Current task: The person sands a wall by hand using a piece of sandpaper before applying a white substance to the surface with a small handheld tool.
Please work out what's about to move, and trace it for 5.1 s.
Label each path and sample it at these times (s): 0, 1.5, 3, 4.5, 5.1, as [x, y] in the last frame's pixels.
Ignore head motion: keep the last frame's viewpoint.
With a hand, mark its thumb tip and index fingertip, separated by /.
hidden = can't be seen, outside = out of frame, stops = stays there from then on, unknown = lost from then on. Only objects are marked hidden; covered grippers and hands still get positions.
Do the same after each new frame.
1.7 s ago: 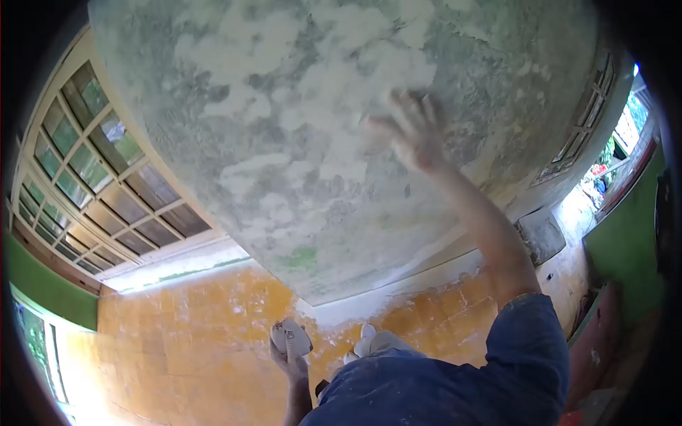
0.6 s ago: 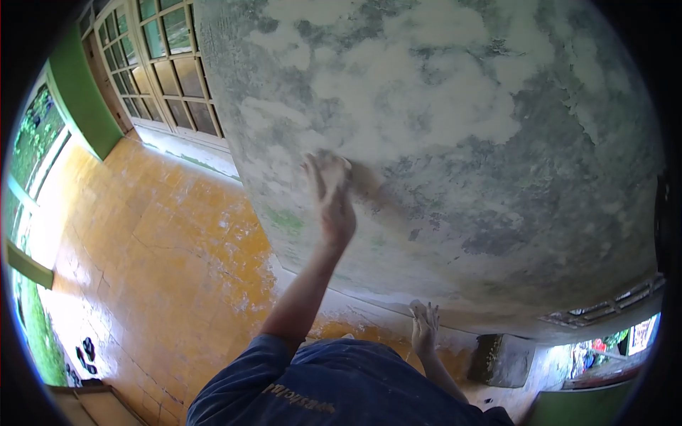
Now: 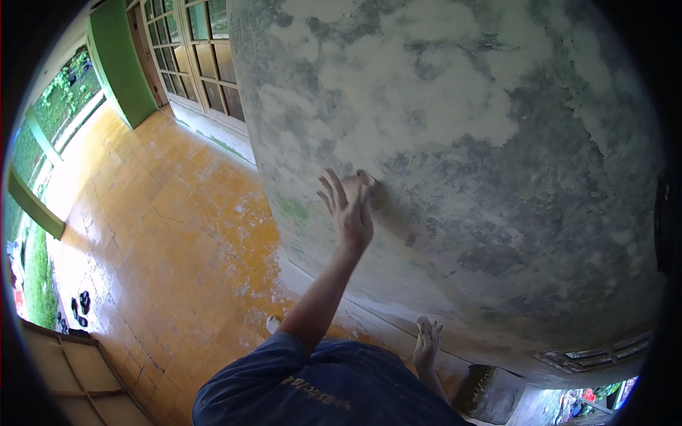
folded sandpaper with printed backing: [358, 185] [339, 158] [353, 177] [310, 236] [298, 220]
small dusty sandpaper piece: [424, 326] [436, 332] [436, 362] [396, 147] [467, 110]
left hand: [362, 192]/[366, 174] [361, 175]/[349, 150] [365, 189]/[364, 166] [308, 239]/[320, 234] [296, 223]/[308, 219]
right hand: [420, 336]/[422, 324] [431, 338]/[433, 326] [431, 366]/[435, 356] [422, 153]/[416, 124] [459, 119]/[443, 85]

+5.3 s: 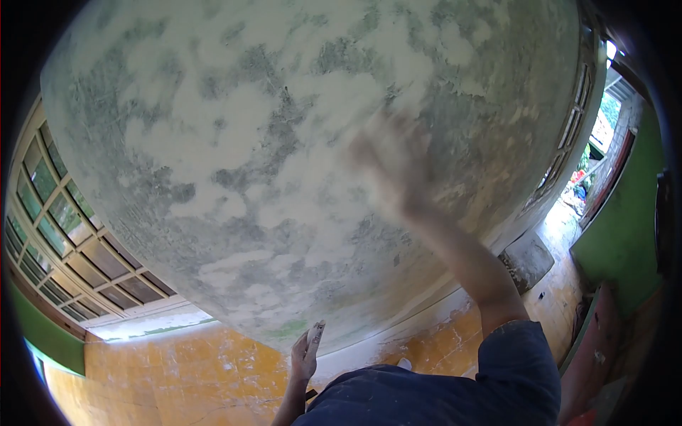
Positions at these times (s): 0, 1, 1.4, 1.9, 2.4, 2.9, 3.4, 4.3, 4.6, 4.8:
folded sandpaper with printed backing: [315, 335] [307, 341] [312, 342] [318, 351] [337, 347] [377, 338] [483, 301] [528, 172] [531, 171] [525, 169]
small dusty sandpaper piece: [373, 152] [378, 57] [359, 124] [411, 83] [458, 59] [446, 290] [519, 318] [517, 254] [503, 239] hidden
left hand: [317, 337]/[320, 327] [306, 343]/[308, 334] [311, 343]/[314, 335] [317, 354]/[318, 344] [338, 349]/[337, 339] [380, 341]/[376, 332] [487, 302]/[482, 295] [530, 180]/[526, 162] [532, 178]/[531, 163] [525, 175]/[525, 158]
right hand: [360, 164]/[344, 140] [369, 60]/[356, 43] [355, 132]/[337, 118] [404, 96]/[385, 78] [441, 81]/[434, 55] [441, 299]/[439, 286] [517, 319]/[513, 319] [515, 253]/[511, 252] [503, 236]/[500, 236] [503, 220]/[503, 224]

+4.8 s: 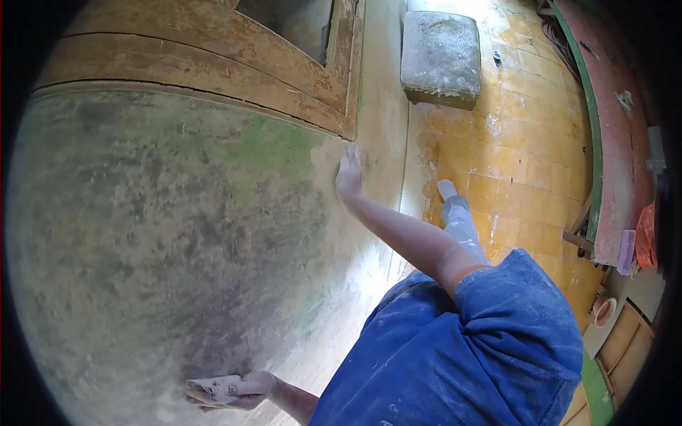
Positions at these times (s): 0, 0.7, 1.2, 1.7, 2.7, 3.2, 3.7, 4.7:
right hand: [338, 159]/[347, 149] [345, 178]/[348, 162] [347, 180]/[347, 165] [345, 173]/[344, 158] [316, 187]/[321, 160] [328, 201]/[334, 179] [348, 176]/[352, 161] [357, 160]/[362, 159]

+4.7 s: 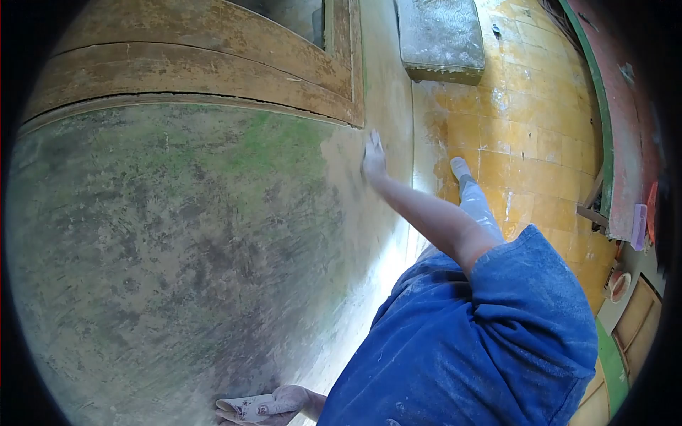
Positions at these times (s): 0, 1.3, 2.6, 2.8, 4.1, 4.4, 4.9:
folded sandpaper with printed backing: hidden [325, 348] [403, 336] [396, 338] [401, 339] [402, 337] [403, 332]
small dusty sandpaper piece: hidden [413, 195] [371, 214] [373, 196] [358, 249] [353, 208] [352, 192]
right hand: [368, 147]/[372, 145] [411, 195]/[408, 191] [372, 216]/[370, 202] [373, 203]/[368, 195] [357, 251]/[352, 237] [350, 226]/[347, 210] [346, 208]/[347, 186]

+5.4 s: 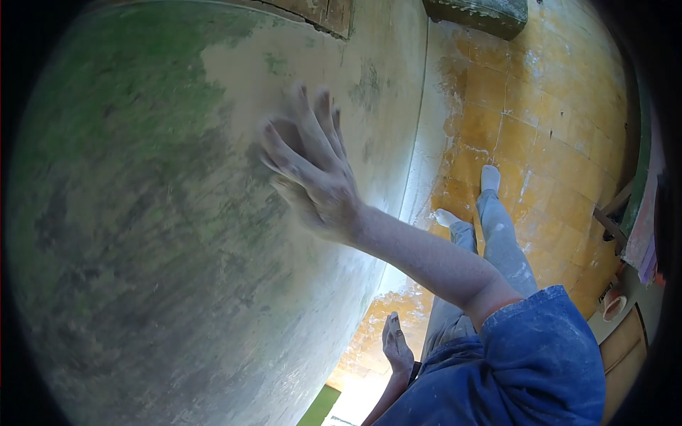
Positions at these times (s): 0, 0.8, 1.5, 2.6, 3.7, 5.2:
folded sandpaper with printed backing: [393, 328] [415, 308] [456, 235] hidden hidden hidden
small dusty sandpaper piece: [288, 138] [357, 129] [519, 142] hidden hidden hidden
left hand: [398, 328]/[395, 316] [419, 304]/[416, 292] [444, 221]/[456, 213] unknown
right hand: [278, 181]/[264, 136] [348, 156]/[347, 122] [506, 147]/[503, 136] unknown

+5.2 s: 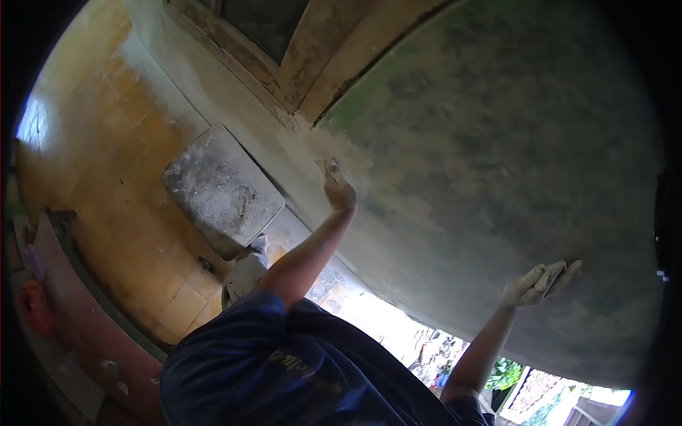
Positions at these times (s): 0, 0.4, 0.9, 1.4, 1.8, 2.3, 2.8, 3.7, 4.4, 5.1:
folded sandpaper with printed backing: [330, 169] [283, 146] [290, 150] [302, 158] [296, 151] [315, 161] [313, 150] [322, 163] [304, 161] [306, 156]
small dusty sandpaper piece: [550, 278] [541, 265] [540, 259] [535, 249] [533, 247] [532, 247] [537, 253] [535, 259] [522, 272] [376, 276]
left hand: [333, 169]/[326, 162] [291, 142]/[289, 138] [295, 147]/[300, 141] [308, 154]/[304, 151] [300, 146]/[299, 145] [295, 141]/[291, 139] [324, 150]/[308, 138] [325, 159]/[323, 152] [311, 161]/[306, 155] [319, 159]/[305, 146]
right hand: [544, 273]/[564, 267] [538, 256]/[557, 249] [536, 250]/[552, 240] [525, 240]/[541, 229] [524, 236]/[541, 224] [524, 237]/[542, 225] [529, 243]/[547, 232] [529, 250]/[548, 239] [511, 264]/[516, 247] [372, 277]/[369, 272]

